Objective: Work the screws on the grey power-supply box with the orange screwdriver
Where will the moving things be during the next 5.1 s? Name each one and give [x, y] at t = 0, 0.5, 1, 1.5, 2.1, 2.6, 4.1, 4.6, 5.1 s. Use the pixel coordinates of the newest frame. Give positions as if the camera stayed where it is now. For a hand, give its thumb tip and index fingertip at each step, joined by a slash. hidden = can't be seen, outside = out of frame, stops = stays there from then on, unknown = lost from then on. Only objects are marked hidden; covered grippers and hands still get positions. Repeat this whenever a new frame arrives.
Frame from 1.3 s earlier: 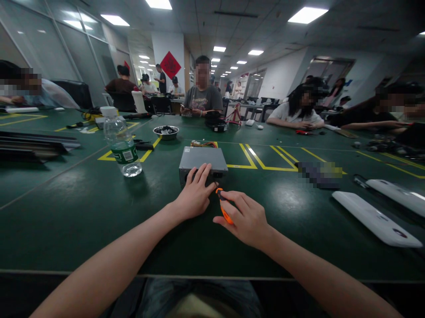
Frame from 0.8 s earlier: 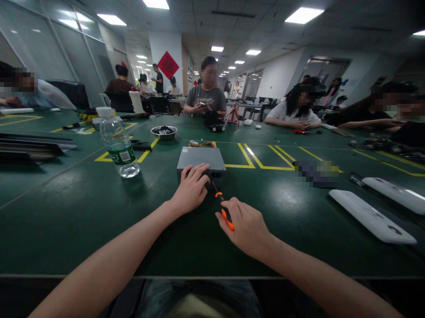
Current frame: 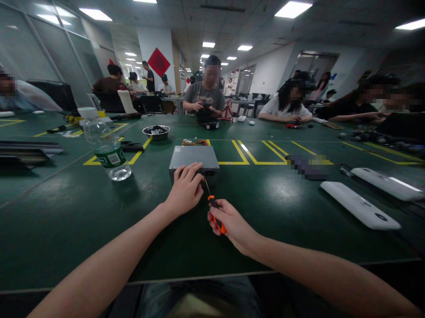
right hand: [209, 206]/[212, 205] [208, 196]/[206, 206] [208, 197]/[209, 204] [208, 198]/[210, 202] [208, 199]/[210, 204] [209, 199]/[210, 202] [212, 196]/[205, 202] [213, 196]/[206, 203] [211, 199]/[213, 210]

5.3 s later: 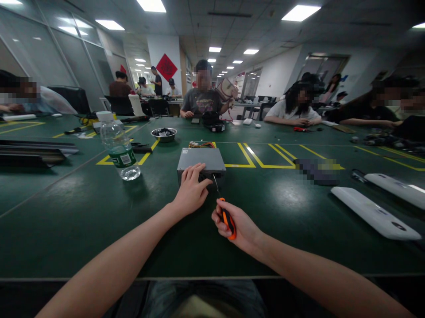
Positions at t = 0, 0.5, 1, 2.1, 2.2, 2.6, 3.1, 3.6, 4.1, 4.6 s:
orange and black screwdriver: [225, 211] [242, 197] [279, 221] [276, 229] [275, 228] [273, 229] [267, 230] [256, 229] [241, 222] [233, 213]
small metal screw: hidden hidden [255, 184] [241, 203] [240, 203] [239, 204] [236, 204] [228, 198] [220, 188] [215, 183]
left hand: [204, 187]/[212, 184] [207, 186]/[213, 183] [235, 205]/[238, 196] [235, 204]/[241, 201] [234, 204]/[240, 201] [234, 204]/[239, 203] [233, 201]/[236, 204] [227, 196]/[226, 187] [223, 187]/[218, 179] [204, 176]/[212, 178]
right hand: [217, 201]/[219, 212] [242, 186]/[234, 196] [275, 225]/[276, 215] [277, 231]/[272, 227] [276, 231]/[271, 226] [273, 232]/[269, 227] [269, 232]/[264, 225] [257, 232]/[253, 222] [241, 227]/[238, 215] [233, 217]/[231, 206]

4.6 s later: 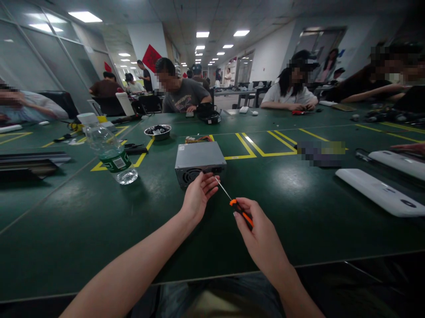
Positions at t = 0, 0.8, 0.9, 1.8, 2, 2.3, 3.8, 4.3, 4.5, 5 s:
orange and black screwdriver: [238, 208] [231, 200] [231, 200] [229, 198] [228, 197] [228, 197] [226, 194] [219, 195] [221, 195] [223, 197]
left hand: [203, 173]/[212, 174] [207, 174]/[209, 189] [205, 172]/[209, 188] [204, 175]/[209, 162] stops
right hand: [238, 213]/[235, 202] [231, 203]/[228, 194] [231, 203]/[228, 194] [229, 202]/[226, 194] [228, 201]/[224, 195] [228, 201]/[225, 194] [225, 199]/[224, 191] [224, 205]/[212, 196] [221, 210]/[217, 206] [221, 218]/[220, 211]

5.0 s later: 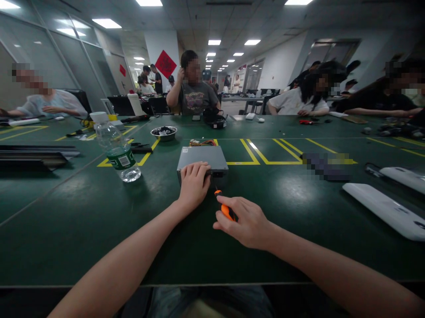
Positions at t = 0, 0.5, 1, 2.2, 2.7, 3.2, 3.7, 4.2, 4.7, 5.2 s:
orange and black screwdriver: [222, 202] [222, 206] [216, 210] [217, 207] [223, 202] [226, 198] [227, 198] [227, 197] [227, 196] [231, 192]
right hand: [219, 223]/[218, 217] [215, 224]/[220, 216] [213, 235]/[212, 220] [214, 235]/[216, 224] [224, 218]/[218, 216] [226, 211]/[222, 208] [229, 210]/[225, 206] [229, 209]/[226, 207] [228, 209]/[223, 207] [232, 203]/[230, 202]

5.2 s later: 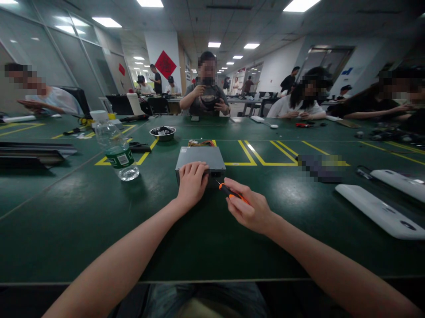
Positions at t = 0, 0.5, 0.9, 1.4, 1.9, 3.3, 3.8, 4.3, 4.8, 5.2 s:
orange and black screwdriver: [228, 191] [227, 195] [232, 189] [248, 188] [245, 188] [229, 197] [231, 197] [241, 200] [236, 200] [235, 204]
left hand: [206, 175]/[208, 169] [206, 174]/[209, 169] [206, 174]/[208, 169] [210, 185]/[218, 180] [213, 187]/[219, 177] [212, 189]/[219, 177] [211, 190]/[220, 177] unknown
right hand: [229, 201]/[227, 201] [228, 205]/[223, 204] [233, 196]/[233, 196] [246, 193]/[248, 195] [245, 193]/[246, 194] [230, 213]/[223, 203] [233, 213]/[228, 203] [241, 211]/[241, 199] [237, 212]/[236, 201] [236, 215]/[235, 203]

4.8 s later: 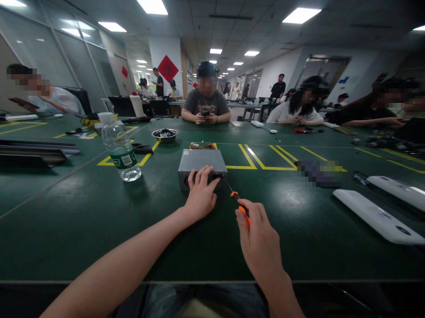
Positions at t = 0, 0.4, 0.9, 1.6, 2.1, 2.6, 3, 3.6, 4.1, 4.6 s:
right hand: [239, 213]/[238, 203] [238, 217]/[237, 204] [236, 219]/[231, 207] [237, 214]/[237, 202] [238, 212]/[242, 203] [242, 215]/[243, 206] [239, 218]/[237, 205] [234, 220]/[230, 205] stops

